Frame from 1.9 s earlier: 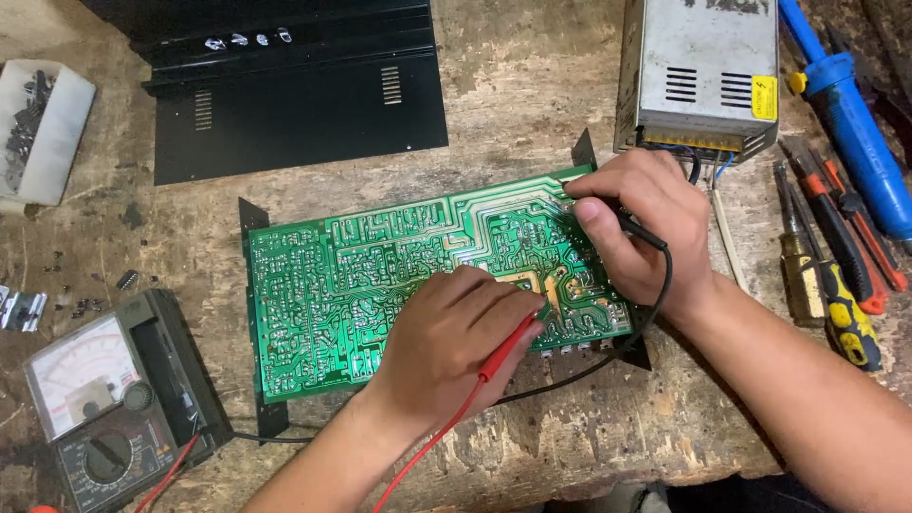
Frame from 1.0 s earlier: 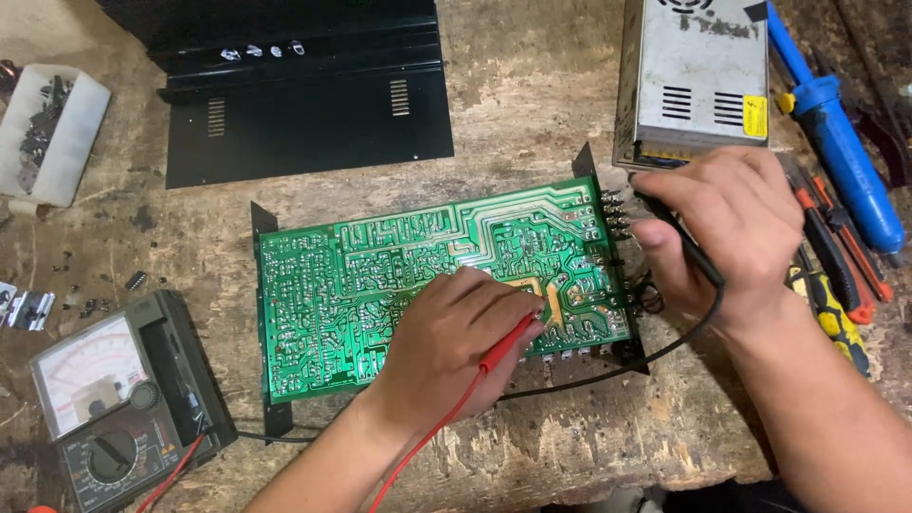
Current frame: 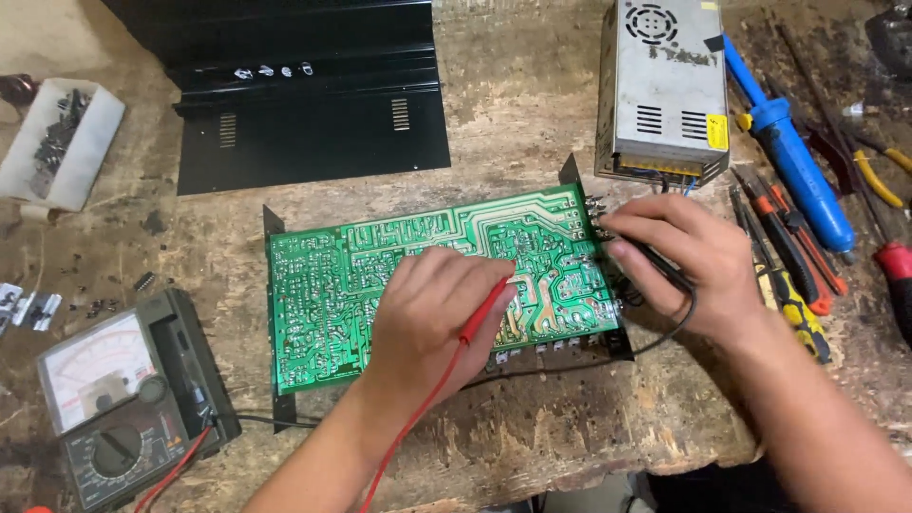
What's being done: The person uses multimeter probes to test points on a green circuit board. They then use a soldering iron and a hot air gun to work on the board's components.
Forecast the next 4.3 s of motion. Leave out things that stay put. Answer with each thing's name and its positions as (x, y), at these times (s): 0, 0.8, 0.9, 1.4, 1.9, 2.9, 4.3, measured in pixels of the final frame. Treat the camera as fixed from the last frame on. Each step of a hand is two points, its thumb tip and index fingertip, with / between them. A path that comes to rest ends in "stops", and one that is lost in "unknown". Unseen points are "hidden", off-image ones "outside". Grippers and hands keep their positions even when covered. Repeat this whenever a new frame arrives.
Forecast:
red multimeter probe: (484, 309) (496, 330) (505, 329) (524, 346) (525, 346) (523, 240) (546, 245)
black multimeter probe: (656, 261) (637, 302) (637, 304) (674, 315) (673, 317) (684, 314) (681, 316)
left hand: (510, 287)/(512, 276) (519, 296)/(521, 272) (524, 300)/(529, 281) (547, 319)/(556, 302) (545, 322)/(555, 301) (554, 241)/(548, 241) (566, 242)/(563, 241)
right hand: (610, 246)/(605, 224) (590, 287)/(586, 282) (587, 288)/(585, 283) (625, 293)/(625, 296) (623, 299)/(625, 304) (632, 290)/(639, 309) (626, 289)/(629, 302)

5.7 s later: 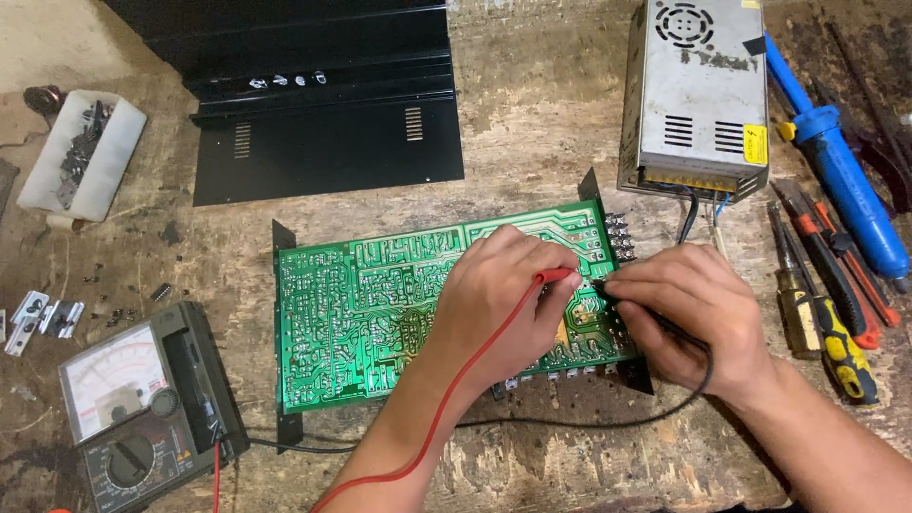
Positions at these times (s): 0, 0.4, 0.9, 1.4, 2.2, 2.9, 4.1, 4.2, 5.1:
red multimeter probe: (556, 275) (566, 282) (565, 282) (574, 281) (566, 285) (567, 286) (549, 271) (550, 271) (540, 268)
black multimeter probe: (658, 318) (658, 321) (661, 328) (626, 301) (655, 312) (662, 315) (647, 324) (647, 325) (643, 315)
left hand: (577, 276)/(571, 279) (586, 281)/(582, 275) (575, 269)/(576, 275) (582, 280)/(586, 274) (587, 288)/(582, 281) (586, 288)/(580, 285) (568, 270)/(565, 268) (569, 271)/(565, 270) (560, 269)/(554, 273)
right hand: (622, 302)/(612, 295) (622, 302)/(612, 295) (619, 313)/(609, 297) (644, 305)/(628, 287) (620, 296)/(610, 289) (622, 295)/(615, 290) (611, 311)/(604, 303) (610, 311)/(603, 303) (604, 301)/(599, 292)

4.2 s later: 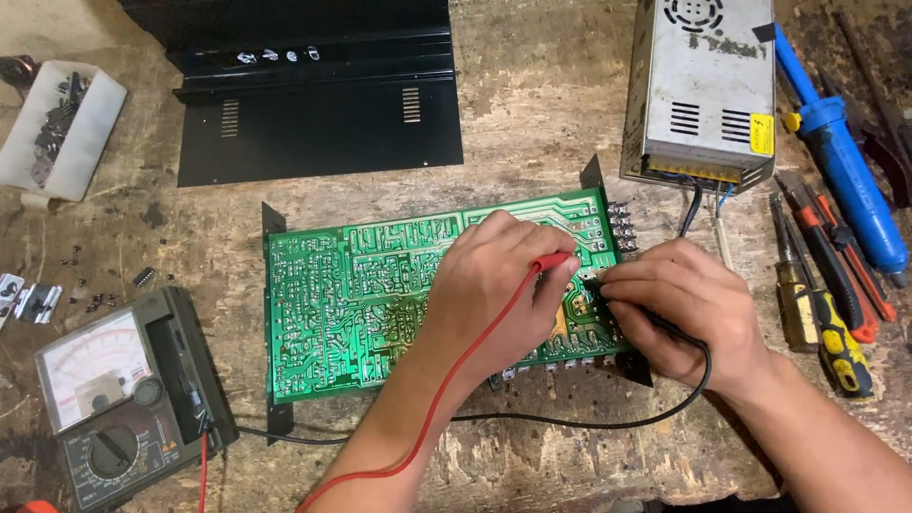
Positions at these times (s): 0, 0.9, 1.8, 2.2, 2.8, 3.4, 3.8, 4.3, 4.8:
black multimeter probe: (650, 316) (646, 307) (636, 302) (635, 302) (612, 277) (640, 307) (638, 305) (639, 308) (611, 277)
left hand: (573, 261)/(569, 260) (564, 258)/(557, 263) (565, 265)/(557, 266) (564, 265)/(554, 270) (560, 270)/(560, 264) (558, 258)/(559, 257) (562, 264)/(560, 263) (553, 261)/(557, 261) (566, 267)/(564, 260)
right hand: (613, 302)/(606, 294) (607, 292)/(602, 283) (598, 288)/(595, 278) (598, 291)/(596, 281) (625, 283)/(611, 269) (604, 289)/(594, 279) (598, 291)/(597, 278) (599, 298)/(592, 284) (625, 285)/(612, 269)

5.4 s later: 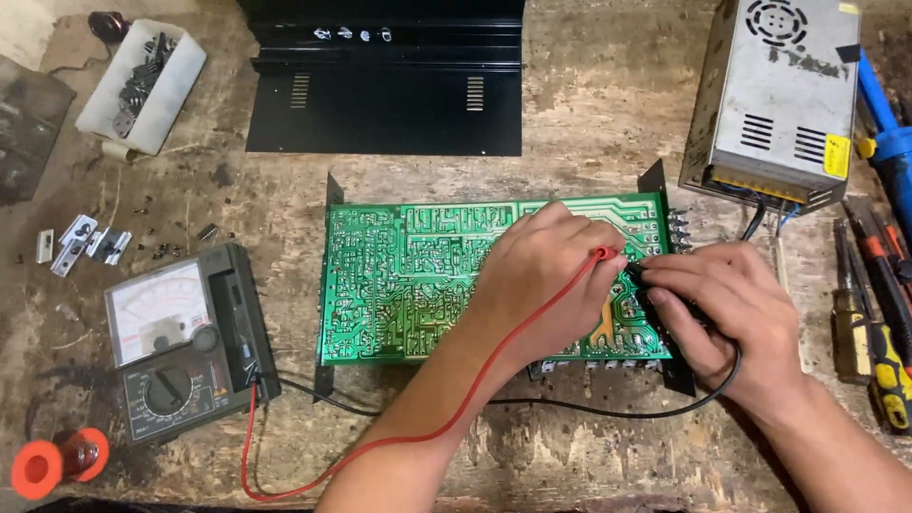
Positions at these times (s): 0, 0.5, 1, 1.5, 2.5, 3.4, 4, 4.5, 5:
red multimeter probe: (604, 254) (606, 255) (625, 250) (614, 256) stops
black multimeter probe: (688, 306) (695, 308) (661, 274) (695, 310) (670, 295) (694, 312) (690, 309) (692, 308) (647, 281)
left hand: (618, 256)/(612, 255) (619, 256)/(618, 257) (623, 260)/(629, 249) (631, 257)/(628, 257) (621, 260)/(621, 253) (635, 259)/(631, 256) (627, 257)/(626, 250) (626, 258)/(623, 255) (619, 262)/(616, 265)
right hand: (650, 291)/(645, 279) (653, 292)/(646, 278) (678, 289)/(669, 269) (655, 295)/(653, 281) (656, 297)/(648, 278) (654, 297)/(649, 277) (651, 296)/(647, 280) (652, 296)/(647, 277) (661, 293)/(651, 275)

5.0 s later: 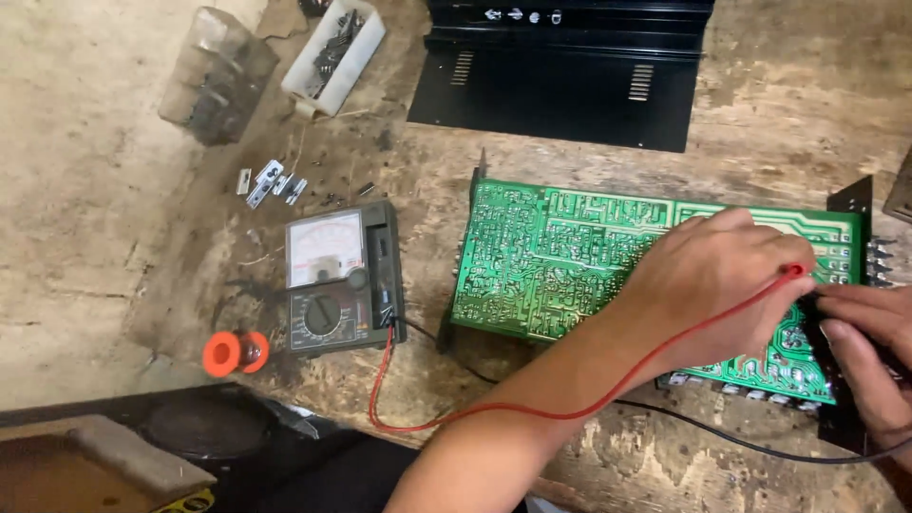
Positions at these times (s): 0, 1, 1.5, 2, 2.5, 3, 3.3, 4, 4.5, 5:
black multimeter probe: (815, 311) (903, 356) (896, 353) (821, 306) (816, 307) (893, 353) (894, 351) (893, 351) (890, 357) (862, 343)
left hand: (801, 279)/(791, 284) (818, 277)/(808, 278) (816, 277)/(804, 275) (800, 282)/(797, 272) (800, 283)/(793, 276) (813, 276)/(803, 275) (817, 277)/(808, 271) (808, 272)/(802, 273) (807, 274)/(797, 274) (801, 272)/(785, 286)
right hand: (833, 328)/(822, 306) (854, 325)/(846, 313) (845, 322)/(841, 308) (839, 322)/(830, 302) (832, 326)/(823, 302) (842, 328)/(836, 310) (842, 327)/(839, 308) (842, 326)/(838, 308) (830, 331)/(832, 309) (819, 320)/(818, 308)

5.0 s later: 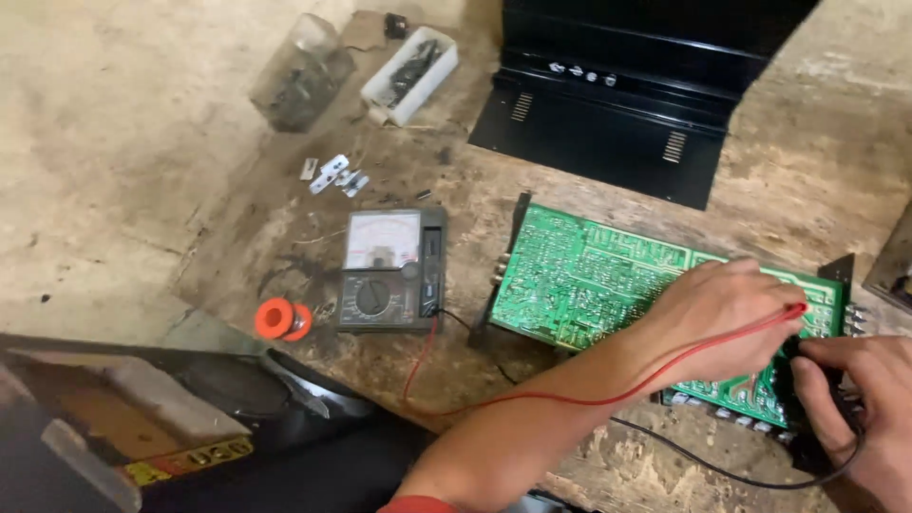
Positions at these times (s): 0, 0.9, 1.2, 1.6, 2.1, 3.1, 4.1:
red multimeter probe: (797, 309) (784, 310) (785, 310) (779, 310) (777, 311) (751, 270) (741, 312)
black multimeter probe: (834, 382) (870, 389) (863, 388) (848, 383) (858, 388) (902, 378) (839, 354)
left hand: (793, 316)/(777, 328) (801, 315)/(795, 322) (801, 315)/(796, 323) (789, 322)/(785, 320) (795, 319)/(790, 323) (786, 283)/(792, 268) (763, 302)/(773, 292)
right hand: (801, 359)/(801, 350) (830, 348)/(824, 347) (822, 348)/(817, 352) (807, 353)/(805, 352) (815, 355)/(812, 354) (854, 346)/(862, 317) (800, 339)/(795, 325)

